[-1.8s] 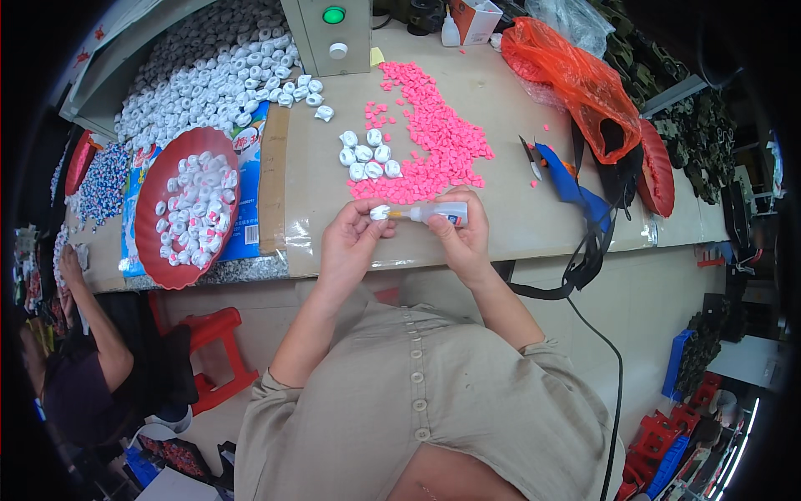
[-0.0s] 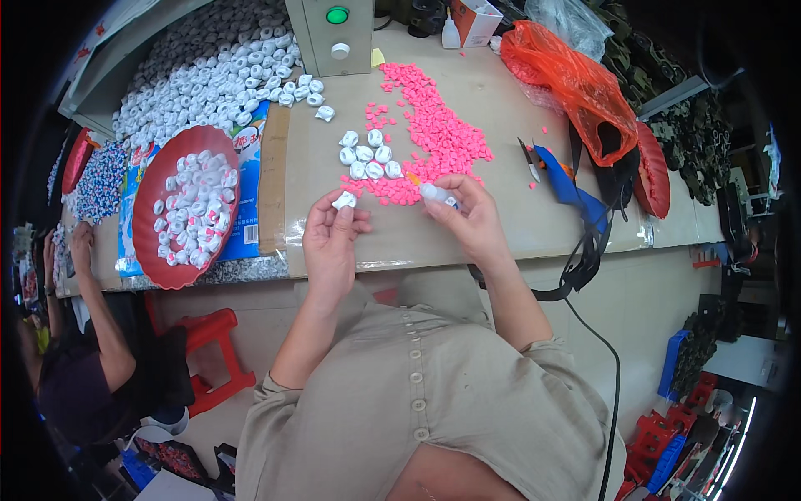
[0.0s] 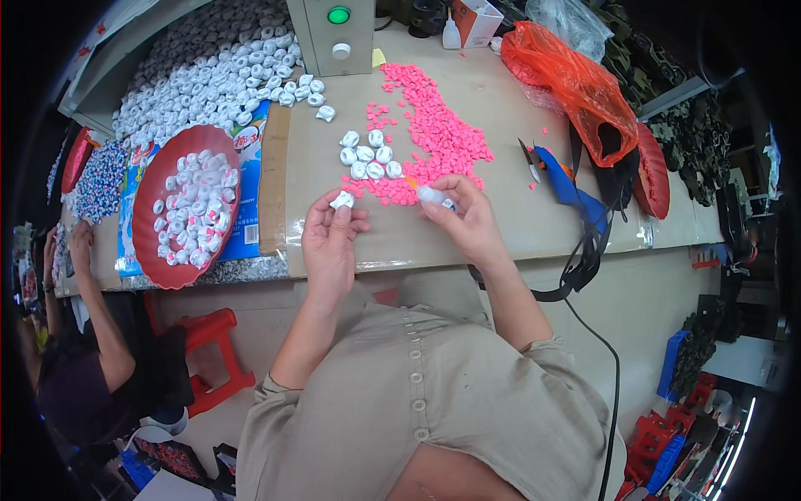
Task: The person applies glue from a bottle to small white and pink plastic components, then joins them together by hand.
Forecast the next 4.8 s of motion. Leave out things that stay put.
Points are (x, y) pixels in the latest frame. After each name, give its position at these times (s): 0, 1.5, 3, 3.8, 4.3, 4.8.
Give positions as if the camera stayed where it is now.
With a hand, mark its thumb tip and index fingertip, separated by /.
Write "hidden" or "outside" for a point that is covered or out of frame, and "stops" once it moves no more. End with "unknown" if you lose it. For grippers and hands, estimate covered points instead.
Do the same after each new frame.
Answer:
glue bottle with orange tip: (434, 195) (427, 201) (430, 201) (449, 195) (443, 216) (441, 217)
small white plastic component: (342, 200) (390, 218) (335, 165) (339, 219) (357, 234) hidden
small white plastic component: (359, 170) (359, 170) (359, 170) (363, 199) (379, 214) hidden
left hand: (346, 211)/(345, 193) (393, 229)/(398, 205) (350, 178)/(351, 164) (369, 208)/(365, 189) (385, 226)/(380, 203) unknown
right hand: (426, 212)/(433, 189) (399, 222)/(406, 216) (430, 202)/(426, 192) (448, 200)/(451, 185) (435, 223)/(444, 209) (431, 225)/(441, 209)

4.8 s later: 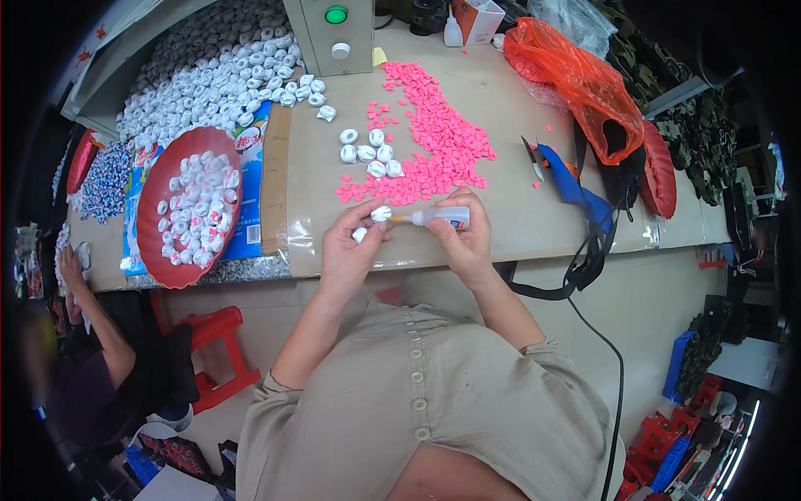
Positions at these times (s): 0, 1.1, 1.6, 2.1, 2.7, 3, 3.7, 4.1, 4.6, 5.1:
glue bottle with orange tip: (442, 217) (442, 217) (443, 217) (460, 191) (464, 197) (433, 204) (425, 199) (430, 201) (424, 207) (422, 211)
tiny pink plastic piece: hidden hidden hidden hidden hidden hidden (395, 202) (391, 211) (386, 222) (385, 225)
right hand: (432, 225)/(443, 208) (432, 223)/(446, 208) (431, 224)/(444, 209) (463, 196)/(467, 181) (447, 202)/(450, 185) (425, 209)/(418, 196) (407, 206)/(411, 194) (409, 212)/(411, 201) (396, 223)/(402, 216) (394, 227)/(398, 221)

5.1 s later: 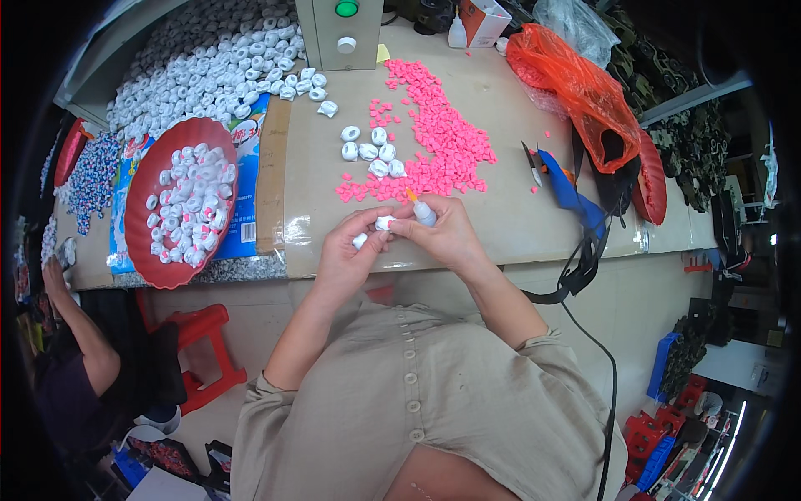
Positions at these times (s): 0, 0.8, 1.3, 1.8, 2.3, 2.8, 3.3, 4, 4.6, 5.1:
glue bottle with orange tip: (423, 212) (418, 212) (440, 211) (457, 189) (448, 201) (442, 208) (440, 209) (442, 210) (440, 210) (473, 193)
small white plastic component: (384, 223) (380, 218) (357, 199) (333, 180) (352, 225) stops
small white plastic component: (378, 168) (378, 168) (378, 168) (359, 160) (373, 209) stops
tiny pink plastic piece: (384, 225) (382, 220) (357, 204) (330, 188) (351, 231) stops
left hand: (387, 234)/(393, 212) (383, 223)/(389, 210) (367, 171)/(372, 154) (363, 180)/(363, 158) (383, 220)/(378, 199) stops
right hand: (395, 228)/(398, 221) (396, 221)/(396, 220) (444, 204)/(436, 194) (466, 190)/(459, 175) (449, 204)/(453, 191) (437, 214)/(442, 202) (434, 214)/(441, 203) (431, 217)/(443, 202) (433, 216)/(442, 203) (470, 199)/(480, 177)

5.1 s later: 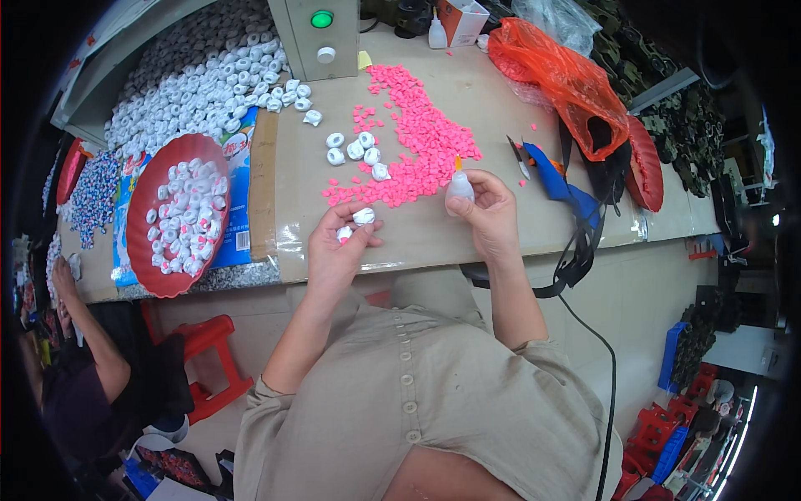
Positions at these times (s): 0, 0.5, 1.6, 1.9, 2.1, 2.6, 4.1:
glue bottle with orange tip: (459, 190) (448, 198) (423, 214) (421, 212) (418, 212) (417, 217) (439, 198)
small white plastic component: (344, 233) (361, 234) (363, 237) (361, 240) (359, 239) (360, 232) hidden
small white plastic component: (364, 217) (381, 218) (385, 221) (382, 224) (379, 222) (379, 220) hidden
tiny pink plastic piece: (343, 239) (359, 240) (362, 243) (360, 248) (358, 246) (359, 238) hidden
left hand: (372, 225)/(368, 207) (389, 229)/(386, 208) (391, 231)/(393, 209) (389, 234)/(391, 212) (386, 231)/(390, 212) (384, 225)/(388, 210) (333, 169)/(340, 151)
right hand: (456, 196)/(465, 174) (443, 202)/(439, 194) (397, 223)/(400, 218) (394, 222)/(397, 216) (391, 221)/(393, 218) (397, 223)/(395, 219) (454, 191)/(442, 176)

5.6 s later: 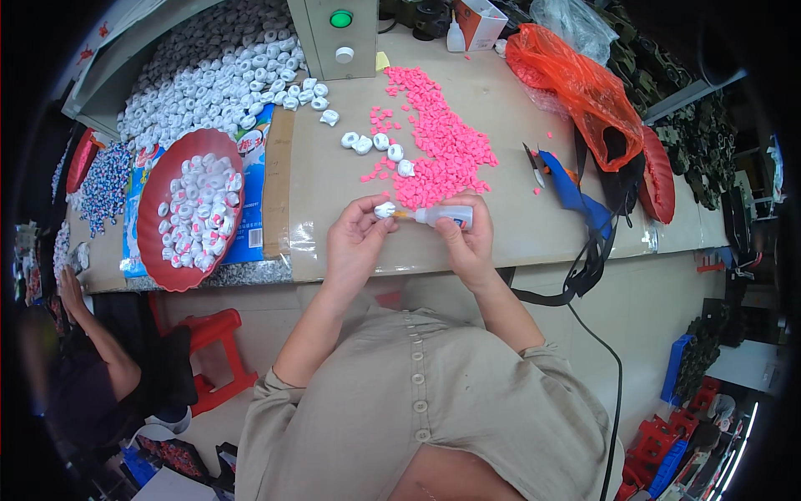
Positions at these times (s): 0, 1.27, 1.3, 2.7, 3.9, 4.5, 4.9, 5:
glue bottle with orange tip: (446, 217) (447, 214) (447, 214) (460, 203) (461, 204) (448, 212) (441, 218) (439, 219)
small white plastic component: (384, 210) (382, 209) (382, 209) (371, 205) (398, 209) (403, 218) stops
tiny pink plastic piece: hidden hidden hidden hidden (425, 209) (410, 222) stops
left hand: (392, 221)/(388, 201) (391, 219)/(386, 201) (391, 219)/(386, 201) (379, 214)/(374, 197) (402, 218)/(400, 198) (407, 228)/(408, 206) stops
right hand: (439, 221)/(447, 207) (440, 218)/(452, 205) (440, 218)/(451, 206) (452, 216)/(459, 193) (431, 208)/(432, 205) (420, 221)/(419, 216) (414, 223)/(412, 215) (413, 222)/(412, 215)

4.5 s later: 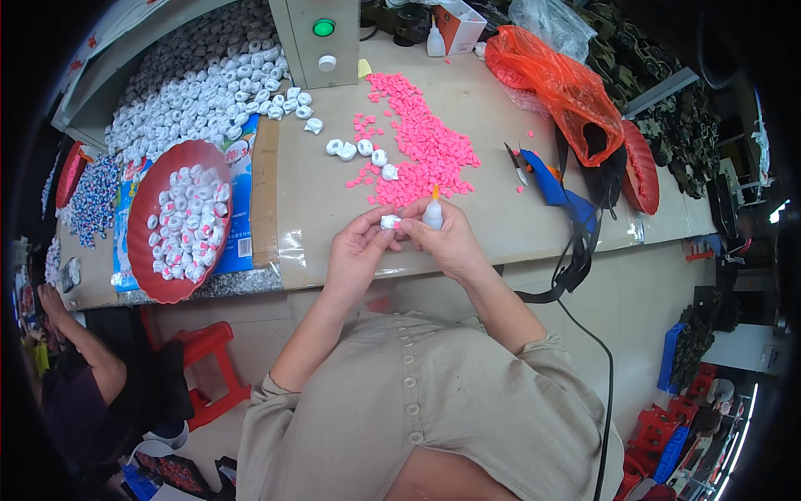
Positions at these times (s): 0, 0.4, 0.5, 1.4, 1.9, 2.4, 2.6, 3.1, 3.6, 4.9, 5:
small white plastic component: (389, 222) (387, 225) (384, 225) (351, 216) (351, 229) (351, 243) stops
small white plastic component: (347, 152) (347, 152) (347, 152) (347, 152) (341, 150) (370, 218) stops
tiny pink plastic piece: (397, 225) (393, 227) (391, 226) (351, 218) hidden hidden hidden hidden hidden hidden hidden
left hand: (394, 231)/(394, 210) (392, 234)/(394, 213) (391, 234)/(393, 213) (348, 199)/(357, 192) (348, 167)/(342, 146) (376, 227)/(372, 206) (376, 228)/(370, 212) stops
right hand: (407, 224)/(405, 219) (400, 226)/(398, 219) (399, 225)/(398, 219) (411, 219)/(411, 207) (448, 205)/(436, 195) (446, 213)/(446, 198) (430, 223)/(436, 209) unknown

